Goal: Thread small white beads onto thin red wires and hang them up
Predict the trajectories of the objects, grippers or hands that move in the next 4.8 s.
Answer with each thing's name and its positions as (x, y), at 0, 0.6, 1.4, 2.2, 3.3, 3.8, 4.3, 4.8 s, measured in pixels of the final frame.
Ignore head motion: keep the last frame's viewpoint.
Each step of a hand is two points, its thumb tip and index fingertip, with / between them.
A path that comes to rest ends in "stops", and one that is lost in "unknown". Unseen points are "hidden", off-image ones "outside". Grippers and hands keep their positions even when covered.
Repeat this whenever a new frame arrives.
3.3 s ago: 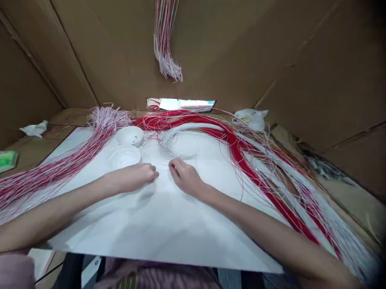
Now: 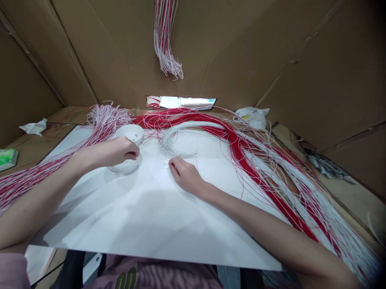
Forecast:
left hand: (136, 156)/(134, 162) (151, 181)/(148, 184) (125, 157)/(124, 162) (149, 173)/(147, 176) unknown

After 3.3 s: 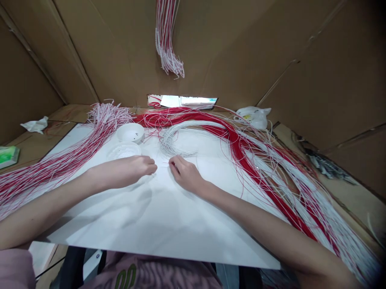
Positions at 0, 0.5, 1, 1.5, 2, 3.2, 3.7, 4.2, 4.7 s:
thin red wire: (170, 162) (170, 162) (170, 163) (170, 162) (170, 162) (169, 163) (168, 165) (171, 169) (170, 178)
right hand: (172, 165)/(170, 166) (172, 165)/(170, 166) (172, 165)/(170, 166) (172, 165)/(170, 167) (172, 165)/(170, 166) (172, 166)/(169, 167) (170, 167)/(168, 168) (174, 170)/(171, 171) (173, 179)/(171, 181)

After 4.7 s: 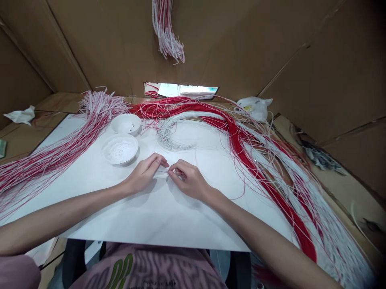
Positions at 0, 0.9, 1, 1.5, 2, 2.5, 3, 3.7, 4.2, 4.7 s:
thin red wire: (169, 171) (167, 174) (167, 174) (172, 171) (176, 170) (174, 173) (173, 172) (179, 180) (179, 182) (178, 183)
small white bead: hidden hidden hidden hidden hidden hidden (165, 173) (167, 176) (168, 179) (169, 179)
left hand: (161, 158)/(167, 164) (163, 177)/(167, 164) (163, 177)/(167, 165) (162, 179)/(162, 161) (160, 174)/(163, 172) (160, 171)/(164, 172) (162, 173)/(164, 175) (165, 177)/(165, 175) (166, 180)/(166, 179) (166, 181)/(168, 180)
right hand: (172, 172)/(170, 174) (170, 175)/(167, 176) (170, 175)/(168, 176) (173, 172)/(169, 172) (176, 170)/(174, 172) (174, 173)/(174, 176) (175, 172)/(173, 174) (177, 181)/(174, 184) (176, 184)/(174, 188) (176, 184)/(175, 188)

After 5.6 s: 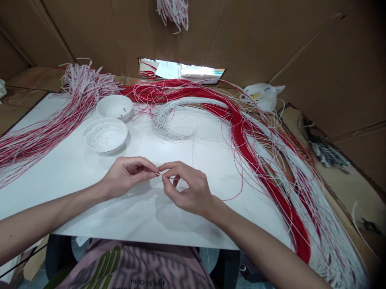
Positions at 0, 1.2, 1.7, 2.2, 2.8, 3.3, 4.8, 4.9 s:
thin red wire: (170, 177) (169, 178) (162, 172) (163, 158) (164, 168) (167, 165) (172, 177) (172, 177)
left hand: (156, 175)/(158, 173) (157, 177)/(158, 176) (153, 171)/(157, 172) (142, 155)/(144, 156) (152, 168)/(157, 168) (149, 165)/(154, 163) (156, 171)/(157, 170) (156, 171)/(156, 170)
right hand: (167, 178)/(165, 182) (164, 179)/(161, 182) (162, 174)/(157, 175) (181, 163)/(178, 164) (162, 169)/(160, 171) (167, 165)/(165, 169) (166, 176)/(164, 181) (166, 176)/(164, 181)

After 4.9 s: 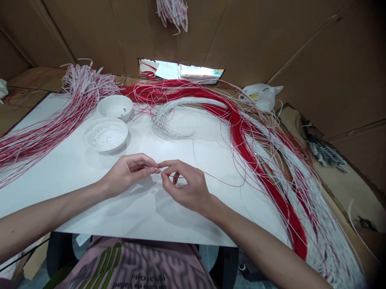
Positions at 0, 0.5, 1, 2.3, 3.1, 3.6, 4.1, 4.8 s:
thin red wire: (171, 176) (171, 176) (169, 175) (168, 176) (164, 169) (162, 160) (162, 167) (162, 168)
left hand: (156, 170)/(156, 168) (155, 170)/(156, 170) (157, 173)/(158, 172) (155, 176)/(157, 174) (150, 168)/(153, 169) (144, 159)/(146, 160) (143, 169)/(146, 164) (137, 168)/(139, 167)
right hand: (166, 174)/(164, 179) (166, 174)/(164, 179) (164, 175)/(162, 178) (163, 177)/(160, 179) (165, 170)/(162, 171) (178, 164)/(171, 159) (161, 168)/(158, 171) (161, 169)/(158, 172)

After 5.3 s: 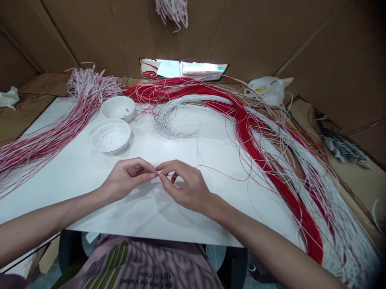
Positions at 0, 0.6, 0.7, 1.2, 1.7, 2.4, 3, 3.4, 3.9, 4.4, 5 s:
thin red wire: (169, 175) (168, 176) (168, 176) (166, 177) (163, 177) (165, 159) (165, 170) (166, 168) (164, 170) (167, 176) (168, 177)
small white bead: hidden hidden hidden hidden hidden hidden hidden (146, 167) (151, 168) (154, 169) (156, 173)
left hand: (155, 175)/(154, 172) (155, 177)/(154, 173) (155, 177)/(154, 174) (155, 178)/(154, 174) (156, 178)/(154, 177) (143, 162)/(142, 162) (146, 171)/(147, 168) (144, 168)/(148, 167) (145, 166)/(150, 169) (151, 172)/(152, 170) (152, 176)/(153, 173)
right hand: (165, 176)/(162, 179) (164, 178)/(162, 182) (164, 178)/(161, 181) (162, 179)/(157, 181) (161, 175)/(157, 177) (186, 159)/(181, 159) (163, 170)/(160, 173) (166, 168)/(162, 170) (164, 170)/(161, 172) (164, 177)/(160, 180) (164, 178)/(161, 182)

